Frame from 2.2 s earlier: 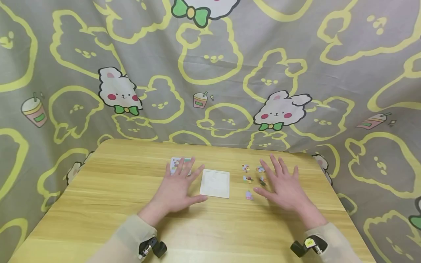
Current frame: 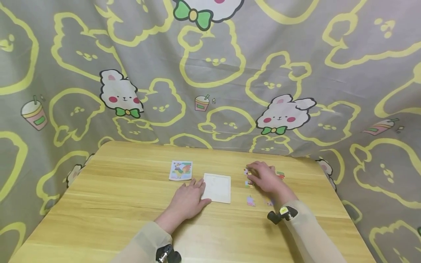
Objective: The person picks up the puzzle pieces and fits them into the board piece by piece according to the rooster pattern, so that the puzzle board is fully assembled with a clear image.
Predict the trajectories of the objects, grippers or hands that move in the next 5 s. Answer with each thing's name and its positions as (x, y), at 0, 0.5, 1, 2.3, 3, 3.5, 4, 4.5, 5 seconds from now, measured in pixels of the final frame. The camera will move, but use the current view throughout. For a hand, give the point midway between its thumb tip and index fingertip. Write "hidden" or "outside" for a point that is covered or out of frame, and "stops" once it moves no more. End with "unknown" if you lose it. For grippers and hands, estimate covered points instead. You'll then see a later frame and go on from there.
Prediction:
white and red jigsaw corner piece: (247, 172) (246, 172) (247, 171) (245, 172) (231, 175) (223, 177) (218, 178) (212, 179) (209, 179)
right hand: (247, 172) (247, 173) (247, 173) (246, 173) (232, 176) (224, 177) (218, 179) (212, 180) (209, 180)

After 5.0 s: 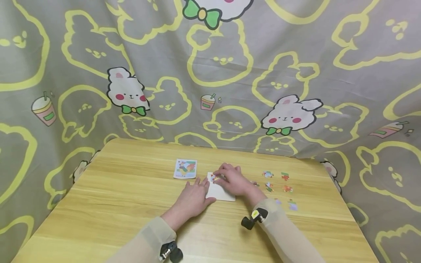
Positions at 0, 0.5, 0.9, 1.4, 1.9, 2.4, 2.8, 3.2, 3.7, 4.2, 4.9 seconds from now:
light blue jigsaw edge piece: (268, 175) (268, 175) (268, 175) (268, 175) (268, 174) (268, 174) (268, 174) (269, 174) (268, 175) (269, 175) (260, 170)
right hand: (214, 179) (213, 179) (213, 178) (220, 176) (243, 170) (261, 171) (267, 174) (268, 175) (268, 176) (269, 176) (260, 170)

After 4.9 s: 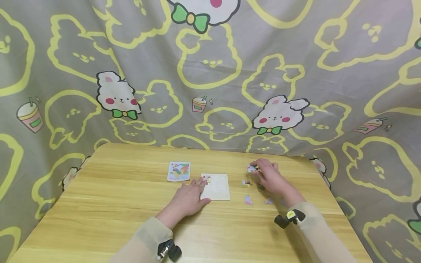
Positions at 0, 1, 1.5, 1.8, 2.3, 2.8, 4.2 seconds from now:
light blue jigsaw edge piece: (253, 169) (230, 172) (221, 175) (217, 177) (215, 178) stops
right hand: (253, 169) (229, 173) (221, 176) (217, 178) stops

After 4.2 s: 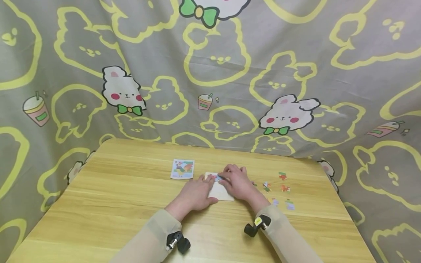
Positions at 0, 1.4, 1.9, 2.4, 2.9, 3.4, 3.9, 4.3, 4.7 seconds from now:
right hand: (218, 179) (235, 179) (256, 175) (273, 175) (283, 176) stops

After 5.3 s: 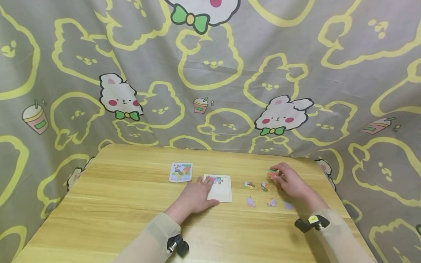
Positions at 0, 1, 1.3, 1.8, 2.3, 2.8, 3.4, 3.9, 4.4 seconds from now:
green and orange jigsaw corner piece: (273, 174) (251, 177) (246, 179) (236, 179) (230, 180) (226, 181) stops
right hand: (273, 174) (251, 176) (245, 177) (237, 179) (229, 180) (225, 181) stops

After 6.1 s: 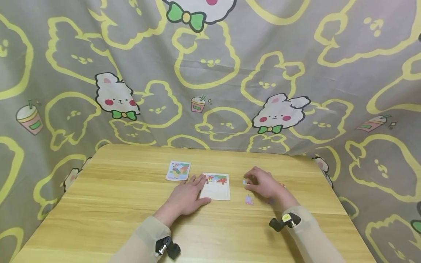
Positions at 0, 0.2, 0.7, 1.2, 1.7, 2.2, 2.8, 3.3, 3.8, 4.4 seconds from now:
blue, yellow and red jigsaw piece: (247, 182) (248, 182) (247, 183) (247, 185) (248, 184) (246, 185) (247, 183) (245, 182) (234, 183) (220, 185)
right hand: (246, 183) (246, 183) (245, 185) (247, 187) (248, 186) (246, 187) (247, 186) (245, 184) (233, 184) (220, 184)

